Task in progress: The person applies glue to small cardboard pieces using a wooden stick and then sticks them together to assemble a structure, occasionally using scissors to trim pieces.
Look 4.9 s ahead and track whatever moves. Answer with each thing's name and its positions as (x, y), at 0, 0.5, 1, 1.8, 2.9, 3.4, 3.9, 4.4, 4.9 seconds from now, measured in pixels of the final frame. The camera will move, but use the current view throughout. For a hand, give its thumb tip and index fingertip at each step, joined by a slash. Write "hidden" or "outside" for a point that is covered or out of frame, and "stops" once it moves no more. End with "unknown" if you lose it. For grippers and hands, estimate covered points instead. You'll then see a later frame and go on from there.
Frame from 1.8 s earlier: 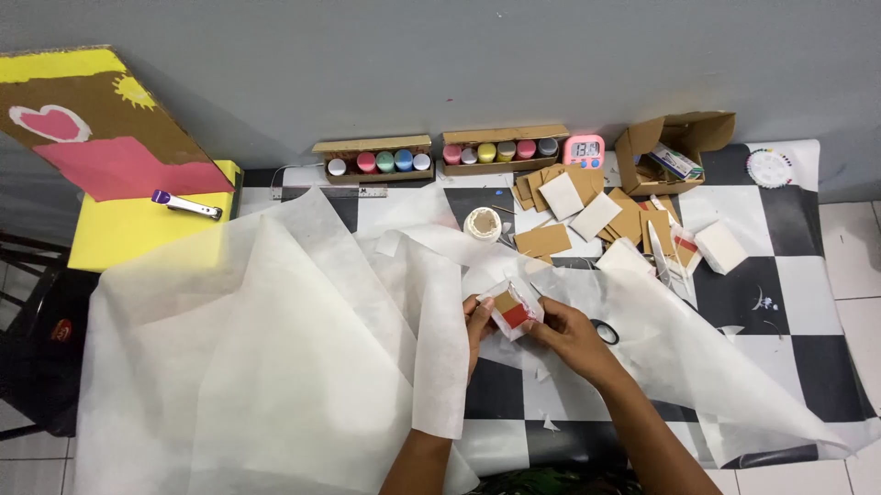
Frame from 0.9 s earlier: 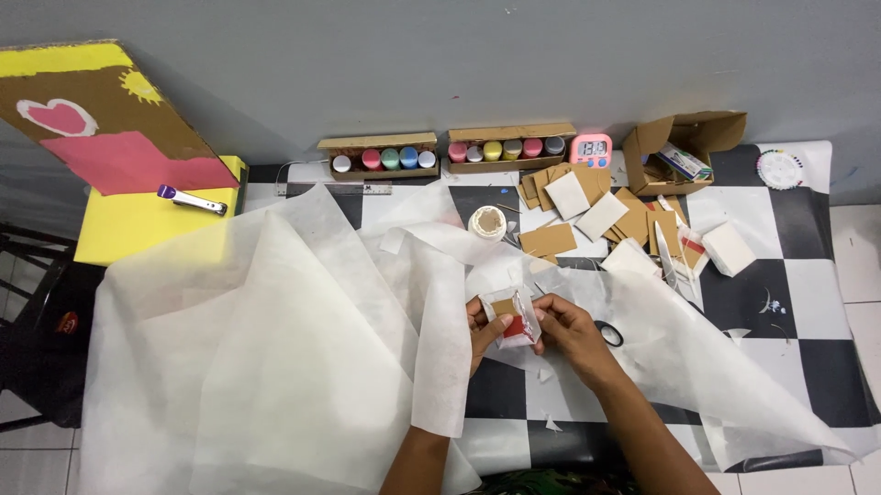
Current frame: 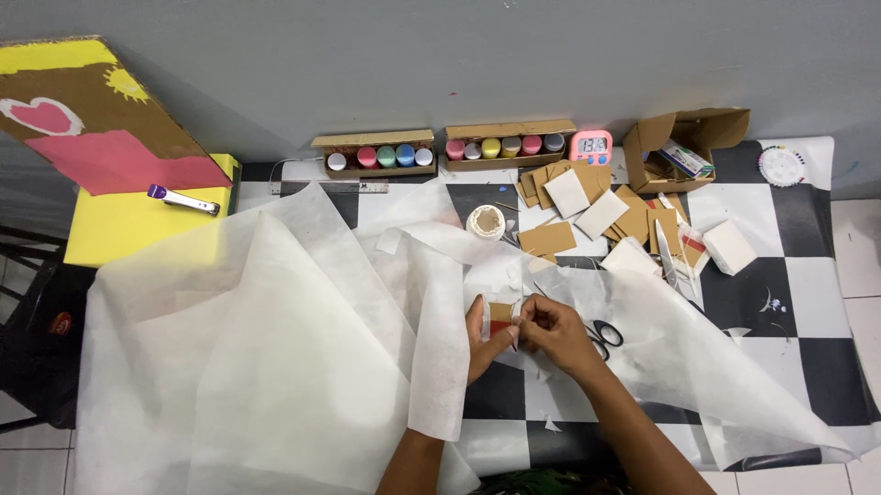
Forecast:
red and brown cardboard piece wrapped in white fabric: (501, 319) (500, 319) (501, 321) (484, 305) (484, 306) (482, 308) (486, 310) (490, 316) (502, 314)
left hand: (505, 330)/(486, 295) (514, 331)/(505, 297) (513, 335)/(503, 309) (516, 309)/(490, 281) (502, 304)/(476, 275) (498, 308)/(469, 276) (499, 311)/(472, 277) (487, 308)/(465, 279) (480, 295)/(493, 282)
right hand: (512, 324)/(517, 326) (514, 314)/(517, 321) (517, 309)/(520, 317) (505, 335)/(509, 321) (504, 331)/(508, 329) (504, 326)/(506, 330) (505, 327)/(507, 327) (508, 316)/(509, 318) (520, 308)/(524, 311)

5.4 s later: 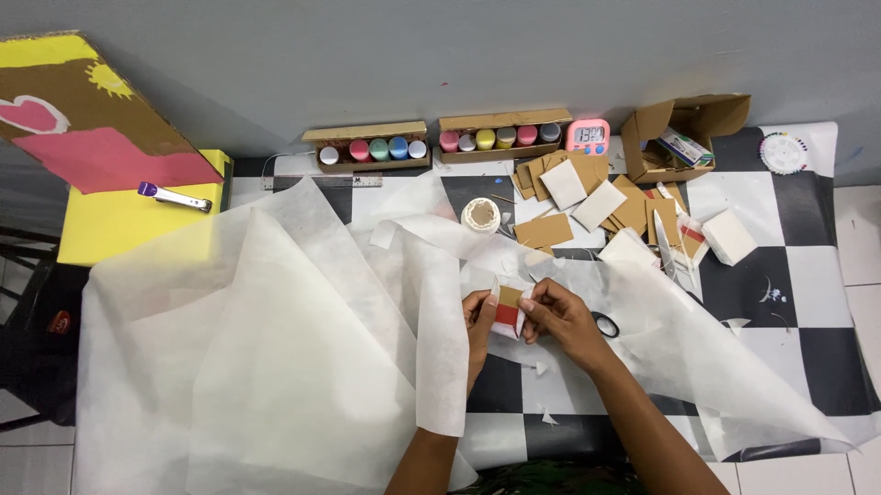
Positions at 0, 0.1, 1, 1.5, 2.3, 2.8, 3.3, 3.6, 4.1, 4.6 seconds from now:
red and brown cardboard piece wrapped in white fabric: (508, 309) (511, 309) (529, 314) (529, 313) (518, 301) (512, 301) (505, 299) (508, 292) stops
left hand: (496, 295)/(508, 291) (500, 298)/(507, 294) (513, 312)/(514, 290) (520, 311)/(517, 291) (502, 303)/(494, 287) (531, 315)/(510, 283) (510, 315)/(498, 281) (508, 308)/(485, 268) (498, 292)/(485, 274) (499, 288)/(490, 286)

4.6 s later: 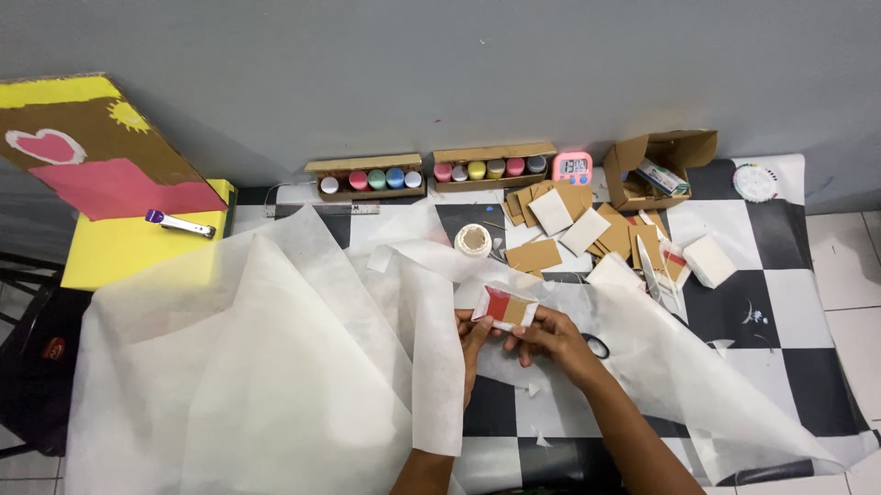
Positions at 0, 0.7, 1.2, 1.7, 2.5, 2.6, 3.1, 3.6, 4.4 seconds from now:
red and brown cardboard piece wrapped in white fabric: (505, 308) (501, 310) (500, 308) (493, 310) (479, 304) (482, 305) (478, 307) (484, 311) (489, 315)
wooden glue stick: hidden hidden hidden hidden hidden hidden hidden (526, 231) (518, 294)
left hand: (493, 310)/(484, 308) (488, 314)/(475, 306) (492, 313)/(484, 301) (486, 308)/(476, 298) (477, 299)/(463, 286) (478, 304)/(464, 290) (478, 304)/(459, 293) (482, 316)/(467, 292) (492, 313)/(484, 295)
right hand: (513, 329)/(508, 325) (510, 324)/(511, 325) (512, 324)/(514, 302) (515, 322)/(515, 292) (501, 281)/(506, 253) (481, 258)/(485, 229) (475, 236)/(470, 234) (563, 222)/(555, 218) (550, 292)/(545, 284)

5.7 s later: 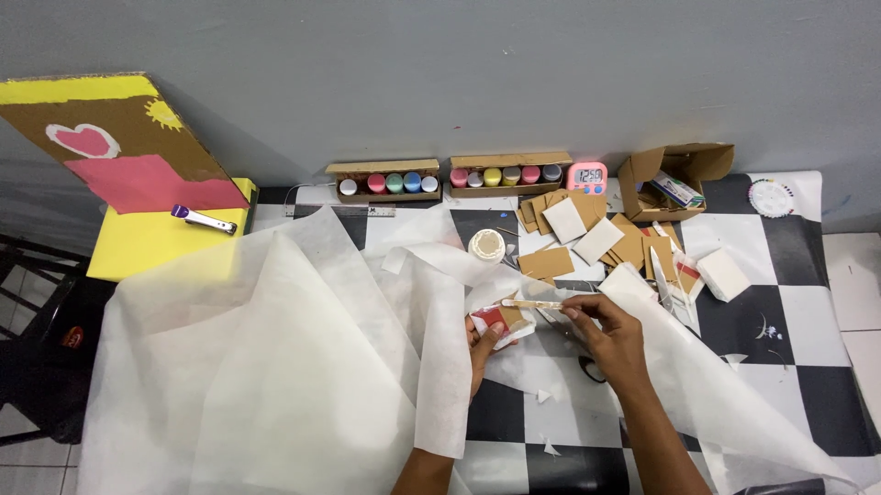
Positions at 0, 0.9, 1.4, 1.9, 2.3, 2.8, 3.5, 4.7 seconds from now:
wooden glue stick: (537, 304) (543, 304) (550, 300) (538, 304) (537, 305) (551, 295) (499, 234) (526, 306)
right hand: (567, 309)/(563, 301) (573, 309)/(569, 301) (579, 307)/(575, 297) (572, 301)/(566, 302) (569, 301)/(563, 301) (585, 294)/(578, 291) (512, 232)/(512, 229) (558, 307)/(552, 295)

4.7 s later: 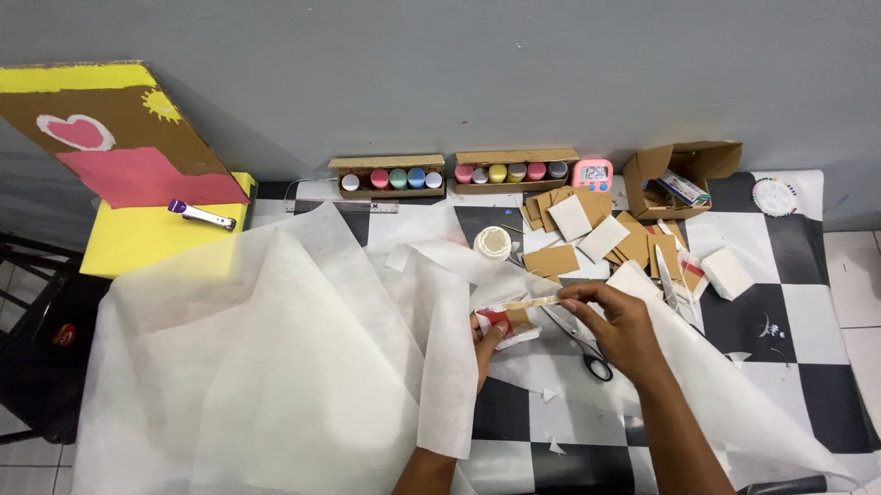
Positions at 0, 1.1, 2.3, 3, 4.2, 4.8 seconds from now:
wooden glue stick: (533, 302) (528, 303) (539, 294) hidden (551, 315) (540, 319)
left hand: (504, 324)/(496, 304) (512, 318)/(500, 298) (506, 320)/(499, 302) (502, 325)/(498, 322) (497, 304)/(484, 297) (492, 308)/(483, 303)
right hand: (565, 303)/(559, 292) (561, 302)/(553, 294) (565, 297)/(561, 288) (523, 228)/(515, 244) (585, 317)/(581, 304) (573, 320)/(567, 308)

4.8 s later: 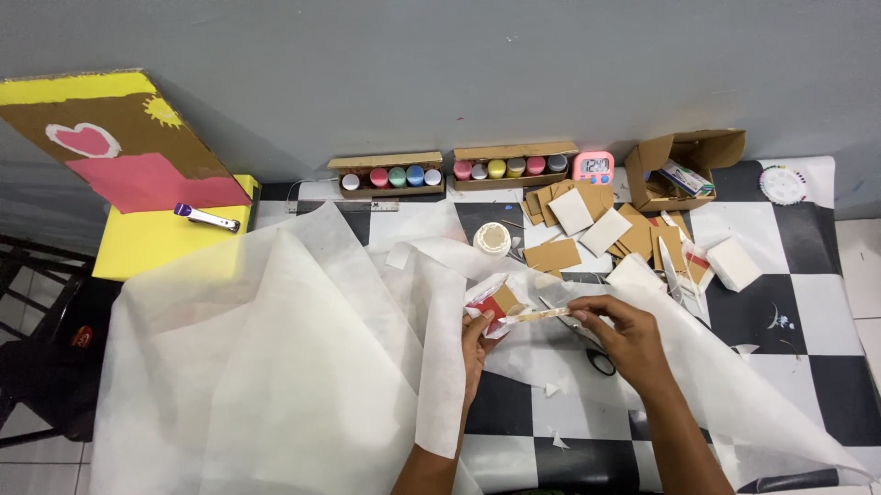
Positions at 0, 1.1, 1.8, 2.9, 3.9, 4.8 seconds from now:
wooden glue stick: (538, 315) (526, 316) (555, 303) (554, 304) (497, 238) (509, 239)
right hand: (572, 315)/(566, 303) (558, 313)/(551, 303) (588, 305)/(582, 296) (589, 297)/(580, 298) (508, 245)/(507, 238) (536, 264)/(528, 238)

